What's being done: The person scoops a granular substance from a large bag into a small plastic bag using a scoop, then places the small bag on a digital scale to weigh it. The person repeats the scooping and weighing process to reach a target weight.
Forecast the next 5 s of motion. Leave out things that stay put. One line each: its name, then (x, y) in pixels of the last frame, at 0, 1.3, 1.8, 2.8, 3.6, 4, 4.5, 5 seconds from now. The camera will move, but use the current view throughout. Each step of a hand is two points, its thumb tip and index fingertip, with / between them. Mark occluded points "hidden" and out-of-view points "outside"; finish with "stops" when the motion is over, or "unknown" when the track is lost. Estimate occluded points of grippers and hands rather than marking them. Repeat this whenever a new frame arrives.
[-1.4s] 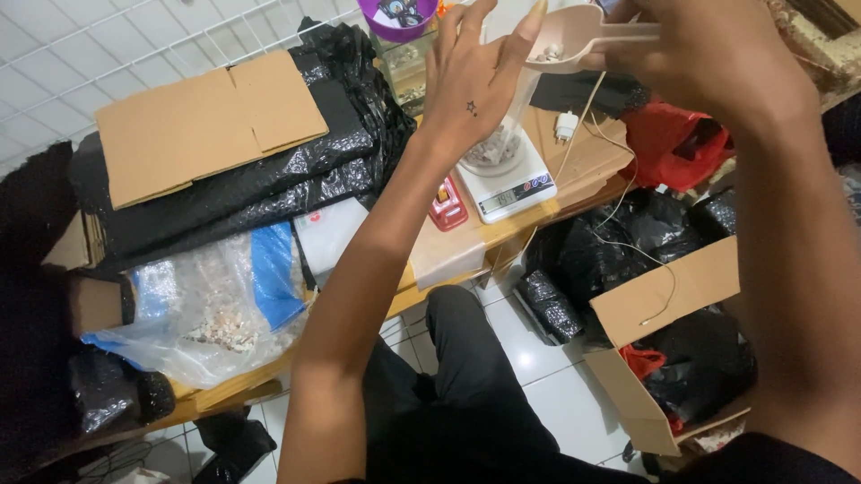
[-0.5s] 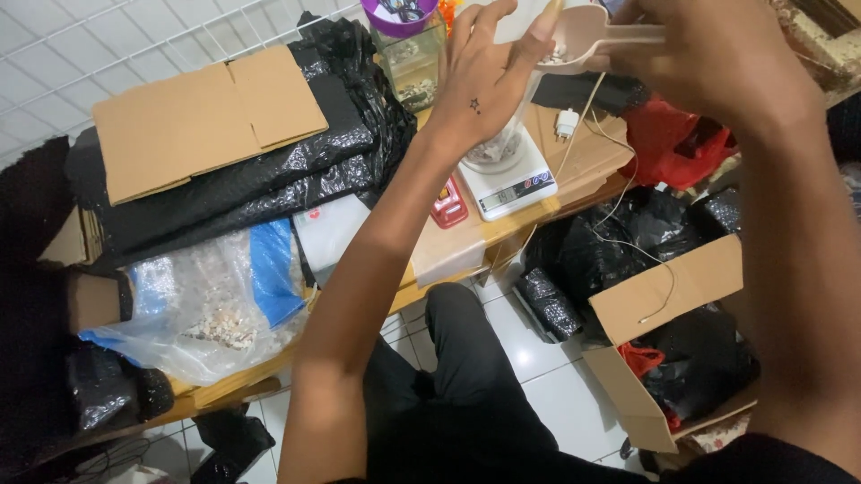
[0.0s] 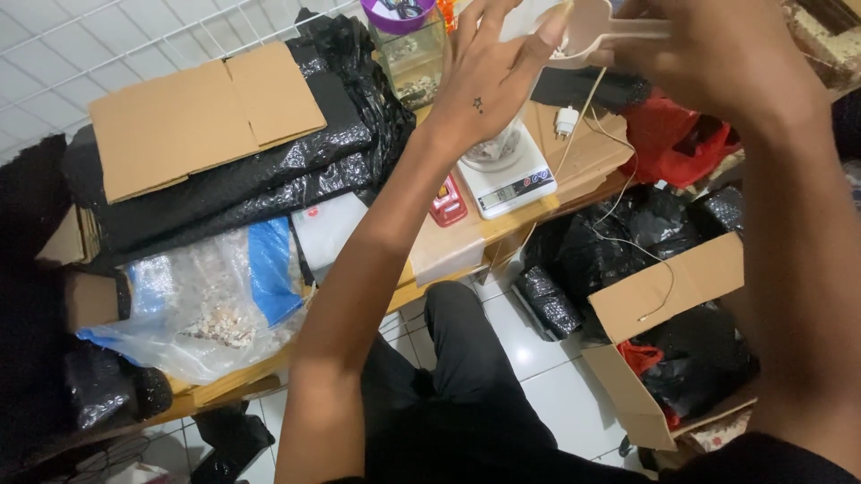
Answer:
left hand: (549, 35)/(555, 79) (559, 41)/(567, 58) (551, 41)/(559, 57) (556, 37)/(566, 50) (561, 47)/(566, 66) (551, 45)/(557, 61) (554, 50)/(572, 33) (541, 42)/(553, 10)
right hand: (609, 50)/(627, 19) (611, 43)/(633, 12) (612, 49)/(624, 7) (615, 50)/(628, 38) (623, 49)/(629, 23) (617, 58)/(625, 28) (620, 66)/(620, 22) (638, 63)/(639, 17)

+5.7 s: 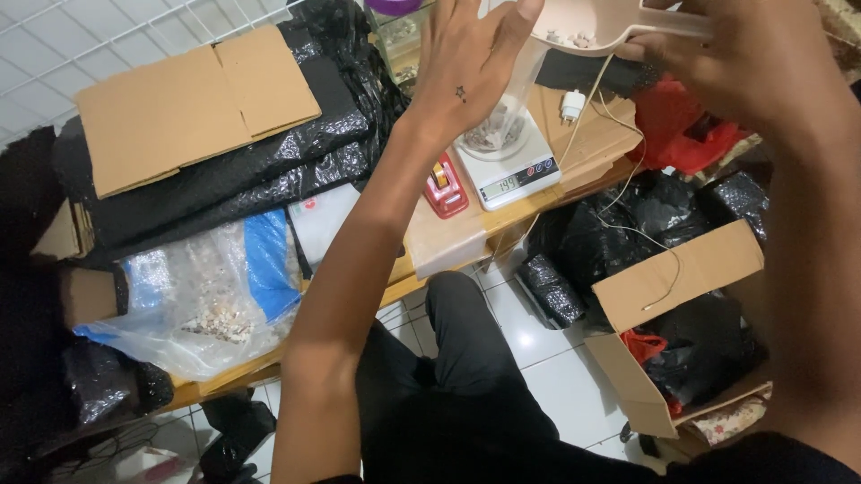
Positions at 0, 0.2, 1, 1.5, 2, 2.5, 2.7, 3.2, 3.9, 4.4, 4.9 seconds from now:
pale pink plastic scoop: (589, 21) (589, 22) (590, 21) (592, 22) (591, 23) (592, 22) (593, 22) (540, 27) (259, 253) (184, 333) (159, 344)
left hand: (527, 20)/outside (526, 19)/outside (547, 30)/(553, 50) (531, 30)/outside (531, 23)/outside (542, 33)/(559, 23) (539, 33)/(556, 4) (425, 58)/(437, 16) (192, 305)/(180, 292) (172, 349)/(171, 344) (161, 353)/(137, 330)
right hand: (649, 46)/outside (648, 45)/outside (643, 44)/outside (651, 48)/outside (652, 48)/outside (646, 48)/outside (647, 45)/outside (577, 68)/(600, 18) (337, 252)/(324, 227) (253, 317)/(245, 302) (226, 339)/(224, 320)

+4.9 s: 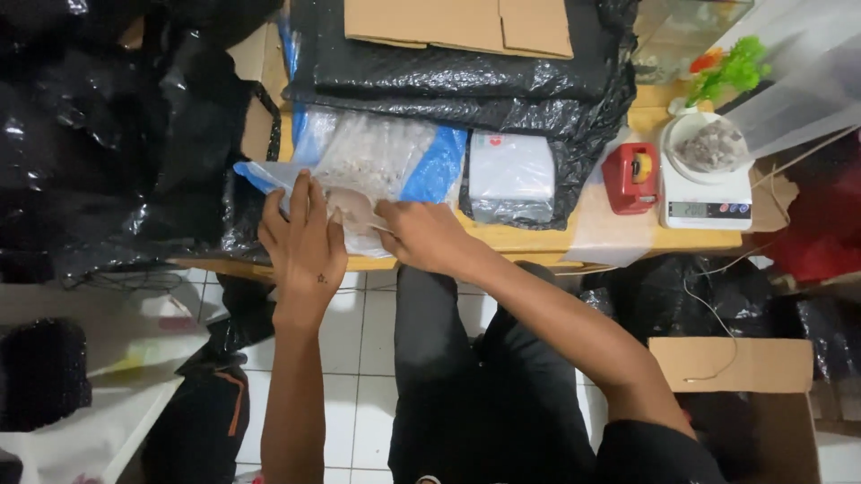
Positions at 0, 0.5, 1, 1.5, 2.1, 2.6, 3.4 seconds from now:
pale pink plastic scoop: (352, 210) (352, 204) (355, 196) (363, 190) (357, 177) (371, 141) (378, 152)
left hand: (330, 218)/(319, 186) (336, 227)/(322, 181) (340, 232)/(348, 188) (346, 194)/(339, 167) (334, 205)/(331, 150) (338, 221)/(334, 159) (366, 223)/(353, 196)
right hand: (385, 234)/(382, 215) (373, 225)/(382, 222) (381, 204)/(379, 182) (377, 227)/(382, 223) (372, 214)/(375, 201) (382, 194)/(387, 183) (425, 250)/(414, 224)

